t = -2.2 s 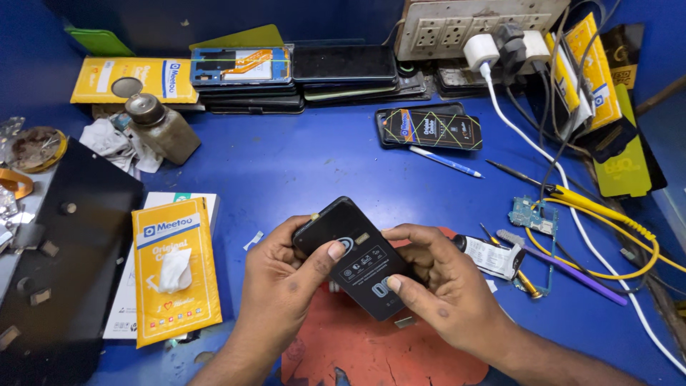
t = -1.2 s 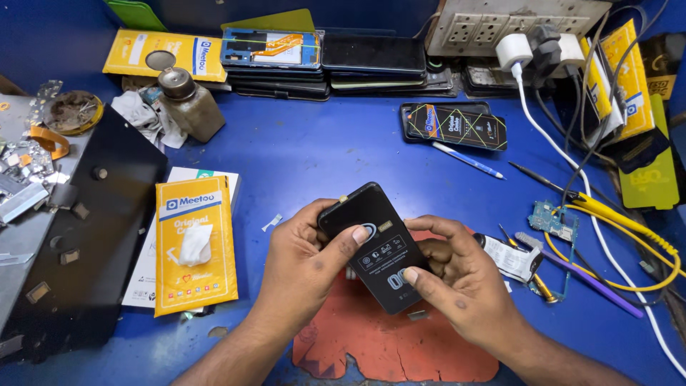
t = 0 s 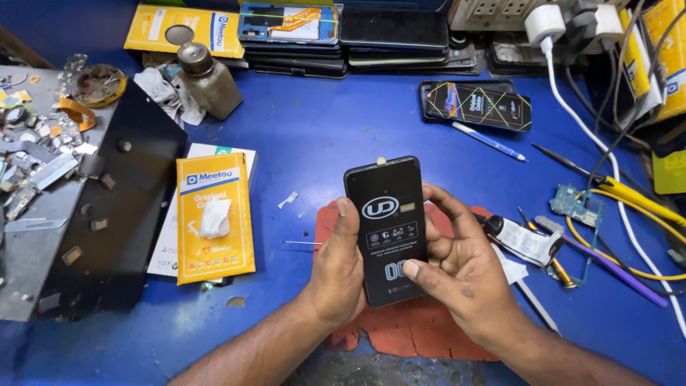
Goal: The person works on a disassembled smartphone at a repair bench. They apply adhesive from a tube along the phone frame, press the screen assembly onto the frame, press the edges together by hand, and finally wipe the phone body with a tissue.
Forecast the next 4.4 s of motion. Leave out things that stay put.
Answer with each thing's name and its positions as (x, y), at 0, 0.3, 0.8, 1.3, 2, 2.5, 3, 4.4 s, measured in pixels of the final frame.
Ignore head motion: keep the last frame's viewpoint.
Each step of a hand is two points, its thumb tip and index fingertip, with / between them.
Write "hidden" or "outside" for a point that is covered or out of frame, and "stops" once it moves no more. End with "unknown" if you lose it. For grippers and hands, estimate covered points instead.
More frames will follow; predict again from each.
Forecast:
black smartphone with printed screen film: (388, 232) (349, 209) (377, 202) (361, 215) (366, 221) (361, 220) (366, 222) (372, 226)
left hand: (336, 197)/(417, 198) (290, 176)/(387, 164) (331, 177)/(382, 174) (306, 182)/(394, 178) (311, 183)/(401, 183) (307, 184)/(399, 182) (311, 184)/(401, 184) (317, 187)/(404, 188)
right hand: (411, 265)/(425, 191) (425, 261)/(423, 232) (387, 224)/(372, 208) (436, 261)/(445, 255) (420, 283)/(404, 264) (420, 296)/(396, 275) (416, 279)/(415, 262) (394, 297)/(366, 272)

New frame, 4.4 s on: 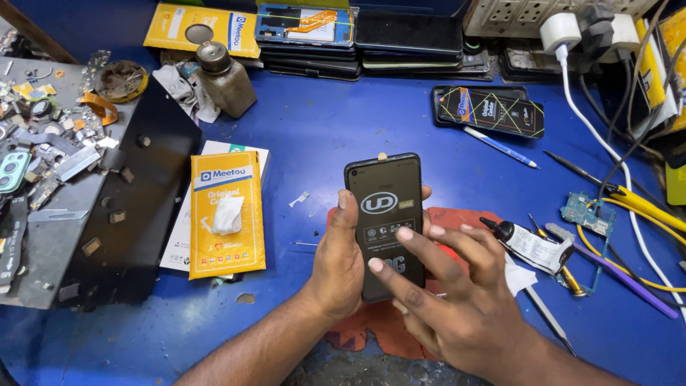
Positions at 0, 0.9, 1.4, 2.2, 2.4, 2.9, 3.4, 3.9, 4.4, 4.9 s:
black smartphone with printed screen film: (386, 227) (374, 220) (375, 221) (433, 273) (446, 283) (447, 284) (436, 280) (446, 272) (435, 277) (434, 281)
left hand: (333, 187)/(418, 191) (320, 181)/(409, 183) (322, 185)/(411, 184) (402, 234)/(457, 274) (424, 249)/(463, 291) (425, 251)/(465, 295) (412, 253)/(454, 289) (431, 271)/(427, 240) (393, 227)/(404, 224) (432, 258)/(426, 242)
right hand: (405, 298)/(379, 273) (424, 298)/(393, 274) (423, 294)/(409, 274) (466, 253)/(459, 197) (463, 259)/(465, 203) (478, 249)/(465, 209) (461, 261)/(449, 237) (462, 272)/(451, 248) (459, 264)/(449, 241) (453, 261)/(446, 235)

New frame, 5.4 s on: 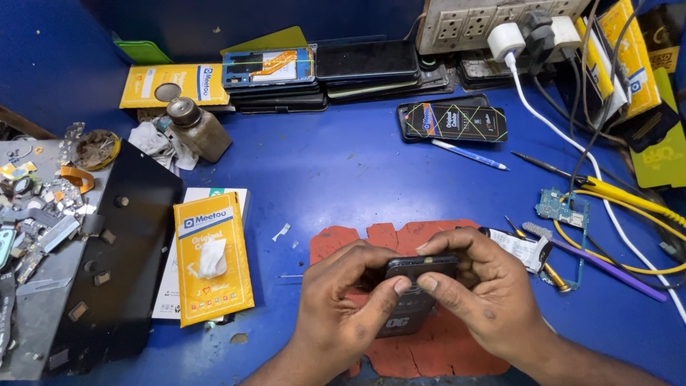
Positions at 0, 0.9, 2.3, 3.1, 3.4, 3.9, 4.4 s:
black smartphone with printed screen film: (414, 294) (407, 301) (331, 265) (297, 255) (305, 253) (356, 270) (378, 290)
small crumpled white tissue: (149, 139) (149, 139) (149, 139) (145, 137) (151, 134) (429, 174) (413, 266)
left hand: (404, 283)/(398, 265) (418, 299)/(423, 235) (339, 254)/(346, 208) (300, 254)/(308, 203) (307, 250)/(315, 201) (365, 268)/(377, 232) (390, 290)/(396, 266)
right hand: (430, 282)/(428, 252) (426, 285)/(426, 249) (453, 199)/(462, 188) (167, 166)/(153, 155) (202, 157)/(175, 140) (444, 170)/(447, 160) (438, 263)/(435, 247)

